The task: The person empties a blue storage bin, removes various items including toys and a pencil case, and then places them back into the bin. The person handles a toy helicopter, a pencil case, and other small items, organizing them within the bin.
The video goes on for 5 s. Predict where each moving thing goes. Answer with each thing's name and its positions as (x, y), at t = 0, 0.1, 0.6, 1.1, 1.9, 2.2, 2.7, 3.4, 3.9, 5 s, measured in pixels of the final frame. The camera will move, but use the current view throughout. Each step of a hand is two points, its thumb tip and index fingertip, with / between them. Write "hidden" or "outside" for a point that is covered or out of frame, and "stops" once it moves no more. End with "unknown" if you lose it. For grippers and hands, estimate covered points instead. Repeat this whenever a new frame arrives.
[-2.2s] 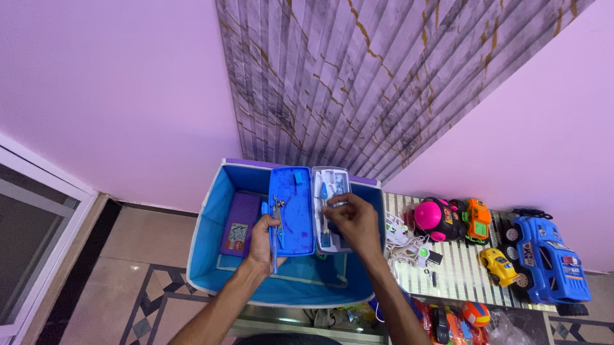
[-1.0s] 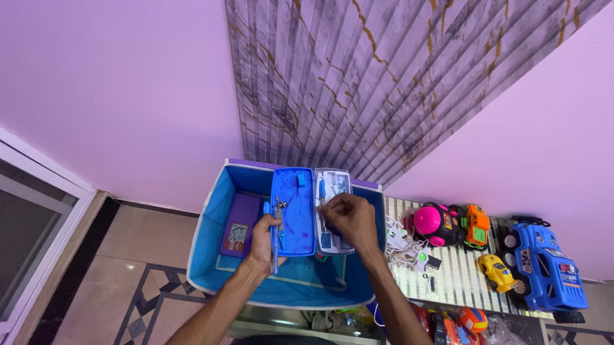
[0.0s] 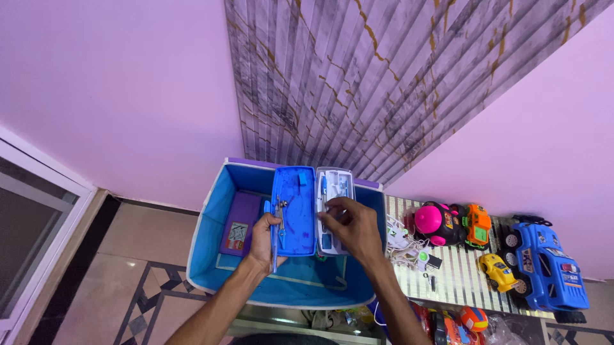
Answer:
metal divider with blue handle: (324, 196) (324, 197) (325, 195) (321, 197) (321, 197) (321, 197) (321, 197) (317, 197) (344, 194) (342, 224)
metal compass with blue handle: (281, 218) (281, 218) (281, 218) (283, 218) (361, 203) (345, 208) (347, 195) (339, 203) (359, 206) (323, 191)
left hand: (278, 219)/(300, 210) (279, 218)/(302, 210) (280, 212)/(304, 206) (277, 204)/(295, 215) (277, 211)/(298, 206) (277, 211)/(297, 206) (279, 211)/(299, 205) (273, 212)/(294, 202) stops
right hand: (322, 216)/(327, 208) (319, 215)/(324, 212) (316, 215)/(323, 212) (282, 239)/(290, 222) (364, 209)/(368, 204) (347, 216)/(357, 210) (334, 192)/(337, 189) (323, 211)/(329, 212) (338, 208)/(345, 210) (323, 184)/(323, 169)

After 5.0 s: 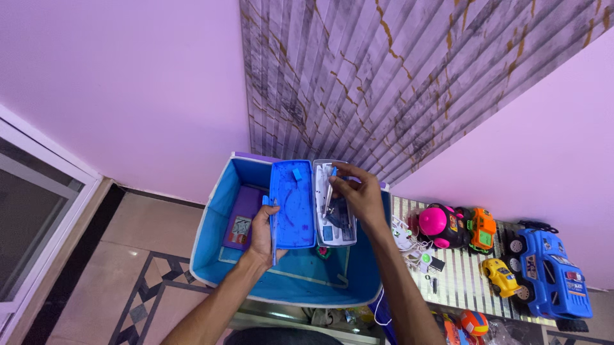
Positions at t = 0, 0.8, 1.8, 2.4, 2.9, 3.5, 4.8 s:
right hand: (331, 180)/(331, 166) (317, 189)/(324, 169) (335, 187)/(333, 169) (333, 187)/(329, 170) (334, 184)/(330, 171) (341, 184)/(343, 178) (321, 193)/(327, 191)

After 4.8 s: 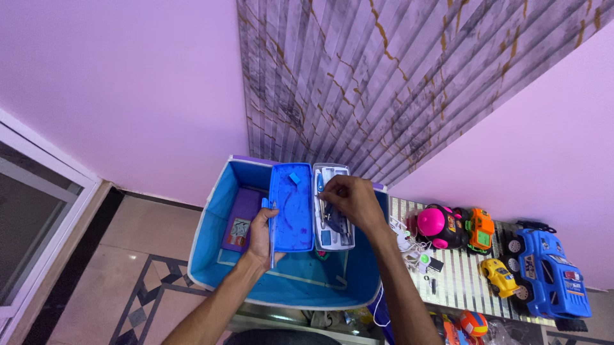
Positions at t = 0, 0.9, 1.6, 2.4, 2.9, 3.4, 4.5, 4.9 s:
metal divider with blue handle: (351, 218) (351, 218) (345, 200) (334, 204) (330, 203) stops
clear plastic ruler: (272, 237) (273, 238) (272, 238) (271, 238) (270, 237) (268, 239) (282, 211) (341, 204)
left hand: (276, 210)/(299, 203) (275, 210)/(296, 204) (276, 210)/(298, 205) (274, 211)/(296, 205) (274, 211)/(297, 205) (272, 211)/(294, 202) (258, 197)/(292, 197) (257, 197)/(289, 195)
right hand: (321, 196)/(326, 194) (356, 204)/(354, 191) (343, 206)/(349, 191) (334, 203)/(338, 194) (329, 200)/(335, 193) (348, 191)/(357, 182) (287, 251)/(283, 234) (329, 224)/(334, 208)

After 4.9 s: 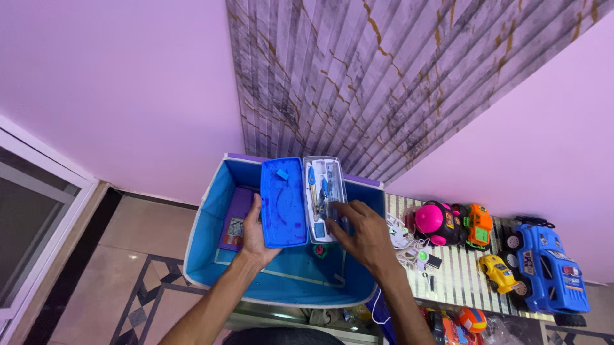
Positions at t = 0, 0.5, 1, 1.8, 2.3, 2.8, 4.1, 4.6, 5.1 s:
blue pencil case with white tray: (304, 201) (299, 203) (305, 203) (305, 206) (312, 212) (315, 216) (303, 210) (263, 225) (240, 220)
small blue sharpener: (282, 174) (303, 172) (321, 170) (325, 174) (325, 174) hidden hidden hidden hidden
left hand: (255, 194)/(288, 192) (258, 195)/(287, 190) (257, 195)/(290, 193) (257, 197)/(290, 196) (270, 197)/(302, 201) (310, 217)/(308, 200) (302, 215)/(293, 194) (257, 220)/(262, 211) (246, 219)/(244, 210)
right hand: (328, 222)/(334, 205) (292, 195)/(283, 173) (319, 175)/(327, 161) (340, 169)/(345, 149) (357, 176)/(346, 170) (333, 196)/(336, 174) (316, 213)/(320, 202) (278, 226)/(282, 218) (250, 228)/(262, 218)

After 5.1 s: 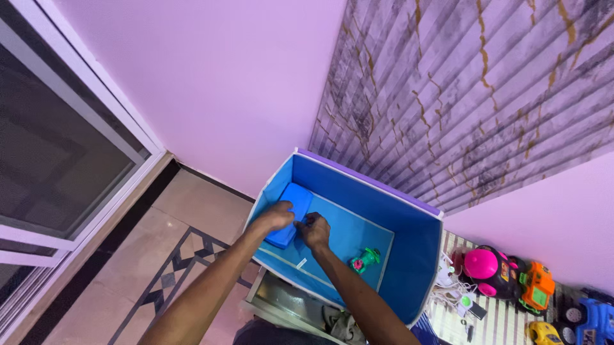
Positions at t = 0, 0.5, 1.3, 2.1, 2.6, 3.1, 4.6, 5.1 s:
white toy helicopter: (447, 278) (447, 278) (447, 278) (441, 264) (445, 275) (480, 281) outside outside
thin white string: hidden hidden (429, 292) (429, 292) (437, 309) (459, 306) (484, 335) outside
left hand: (293, 214)/(292, 204) (296, 230)/(297, 211) (278, 243)/(316, 221) (317, 234)/(329, 214) (371, 240)/(376, 234) (415, 251)/(417, 245) (493, 335)/(491, 330) outside
right hand: (295, 223)/(308, 216) (314, 237)/(320, 217) (449, 277)/(445, 272) (433, 279)/(447, 266) (452, 307)/(459, 293) (481, 315)/(483, 302) outside/(526, 344) outside

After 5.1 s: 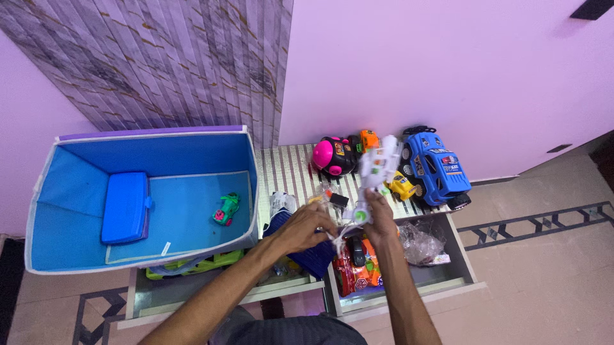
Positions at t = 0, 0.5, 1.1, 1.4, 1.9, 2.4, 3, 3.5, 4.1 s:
white toy helicopter: (377, 171) (395, 175) (333, 165) (298, 139) (289, 146) (248, 130) (174, 174) (204, 175) (191, 169)
thin white string: (340, 235) (351, 228) (334, 227) (357, 234) (362, 211) (370, 192) stops
left hand: (326, 240)/(332, 238) (284, 217)/(293, 209) (339, 170)/(331, 158) (308, 144)/(289, 135) (302, 150)/(284, 145) (247, 136)/(250, 132) (174, 182)/(159, 171) (179, 186)/(186, 166) (161, 178)/(168, 165)
right hand: (368, 193)/(367, 191) (389, 193)/(379, 187) (358, 191)/(347, 195) (394, 192)/(385, 197) (354, 188)/(357, 182) (264, 188)/(268, 163) (216, 183)/(206, 173) (235, 167)/(233, 168) (221, 209)/(223, 201)

